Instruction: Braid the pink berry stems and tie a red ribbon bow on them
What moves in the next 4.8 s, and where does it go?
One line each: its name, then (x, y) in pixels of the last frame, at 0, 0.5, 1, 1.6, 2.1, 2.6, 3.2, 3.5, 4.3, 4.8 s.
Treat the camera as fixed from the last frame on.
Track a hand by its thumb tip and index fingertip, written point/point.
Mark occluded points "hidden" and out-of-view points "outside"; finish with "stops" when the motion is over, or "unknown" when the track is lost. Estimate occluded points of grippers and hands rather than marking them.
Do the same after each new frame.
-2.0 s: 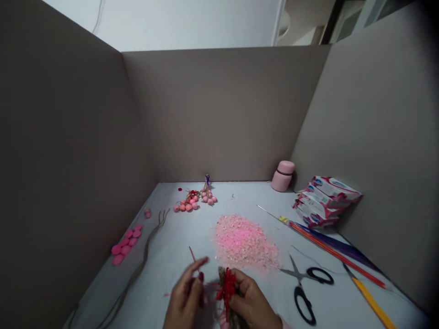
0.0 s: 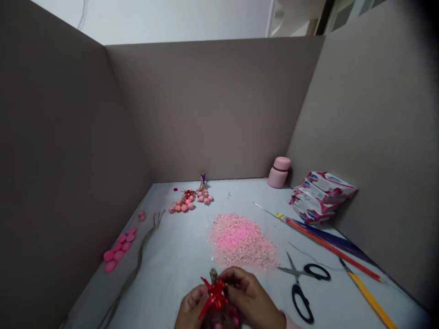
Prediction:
left hand: (213, 290)/(216, 296) (212, 283)/(215, 288) (213, 281)/(213, 278) (211, 275)/(211, 270) (209, 268)/(208, 271) (210, 271)/(209, 273) (212, 274)/(212, 279) (208, 270)/(209, 279) (206, 268)/(206, 277) (210, 273)/(209, 276)
right hand: (221, 287)/(219, 288) (221, 282)/(214, 284) (210, 283)/(205, 282) (216, 288)/(220, 295) (215, 307)/(216, 313) (214, 311)/(215, 312) (214, 304)/(206, 295) (215, 297)/(205, 298) (216, 291)/(213, 291) (207, 290)/(209, 270)

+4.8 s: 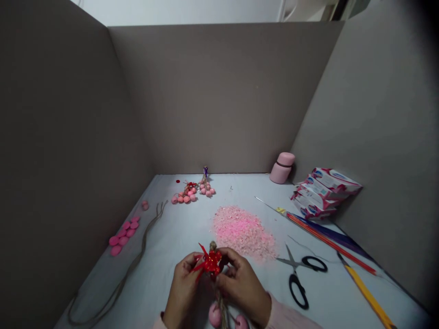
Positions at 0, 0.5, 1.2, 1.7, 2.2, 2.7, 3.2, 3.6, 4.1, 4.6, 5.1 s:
left hand: (212, 259)/(211, 262) (213, 257)/(215, 266) (200, 252)/(197, 267) (190, 253)/(194, 260) (195, 252)/(198, 257) (206, 251)/(208, 257) (205, 244)/(210, 250) (202, 250)/(207, 244) (182, 241)/(183, 234) (204, 257)/(211, 256) (215, 267)/(217, 258)
right hand: (209, 275)/(210, 257) (219, 262)/(217, 263) (221, 265)/(220, 265) (220, 268)/(213, 264) (221, 271)/(214, 264) (223, 269)/(212, 262) (221, 273)/(216, 269) (221, 270)/(214, 264) (221, 268)/(214, 263) (220, 267)/(213, 264) (218, 263)/(216, 262)

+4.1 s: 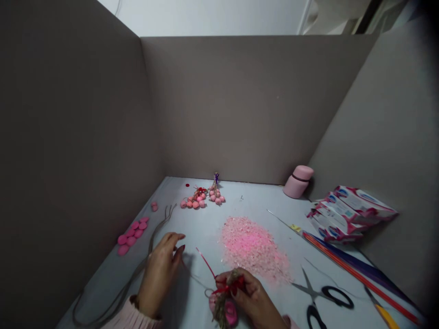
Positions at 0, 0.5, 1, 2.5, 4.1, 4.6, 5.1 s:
pink berry stem bunch with red ribbon bow: (226, 300) (227, 300) (230, 296) (222, 292) (214, 280) (222, 293) (233, 309)
left hand: (192, 251)/(194, 242) (214, 272)/(221, 271) (225, 284)/(228, 274) (219, 276)/(218, 278) (221, 276)/(216, 279) (222, 280)/(219, 280) (233, 302)/(238, 312)
right hand: (234, 288)/(225, 281) (232, 287)/(225, 282) (231, 282)/(227, 280) (232, 284)/(233, 295) (205, 320)/(200, 322) (243, 266)/(244, 270) (228, 267)/(229, 260)

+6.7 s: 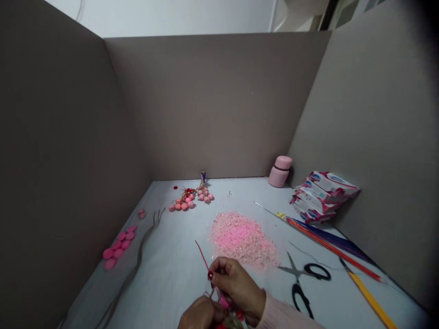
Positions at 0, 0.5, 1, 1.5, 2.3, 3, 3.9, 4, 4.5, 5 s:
pink berry stem bunch with red ribbon bow: (227, 316) (228, 320) (223, 322) (224, 320) (222, 323) outside outside outside stops
right hand: (206, 274)/(211, 277) (218, 293)/(221, 296) (216, 304)/(222, 308) (221, 322)/outside (221, 303)/(219, 315) (218, 310)/(219, 313) (222, 321)/(218, 319) (222, 321)/(218, 320) (222, 322)/(218, 322) (222, 321)/(221, 320)

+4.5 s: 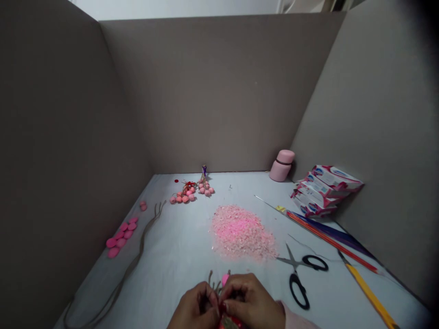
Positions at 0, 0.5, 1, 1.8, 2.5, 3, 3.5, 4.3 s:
pink berry stem bunch with red ribbon bow: (226, 317) (226, 318) (227, 318) (225, 315) (225, 315) (219, 311) (223, 309) (227, 310)
left hand: (226, 306)/(215, 307) (223, 302)/(216, 310) (222, 298)/(216, 314) (225, 297)/(221, 307) (221, 287)/(217, 299) (205, 278)/(209, 290) unknown
right hand: (221, 307)/(217, 307) (221, 306)/(220, 305) (224, 295)/(218, 302) (223, 300)/(217, 290) (223, 298)/(216, 287) (226, 299)/(218, 291) (235, 298)/(237, 313) (227, 282)/(231, 292)

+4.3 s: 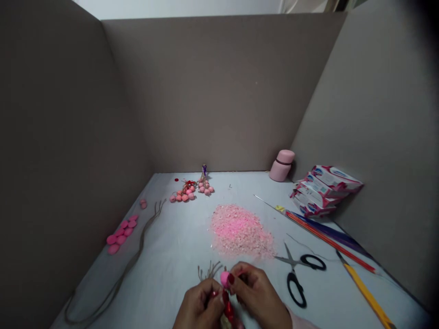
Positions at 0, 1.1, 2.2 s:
left hand: (229, 291)/(227, 306) (205, 266)/(206, 270) (224, 300)/(225, 309)
right hand: (225, 278)/(229, 289) (221, 297)/(224, 299) (223, 290)/(224, 296)

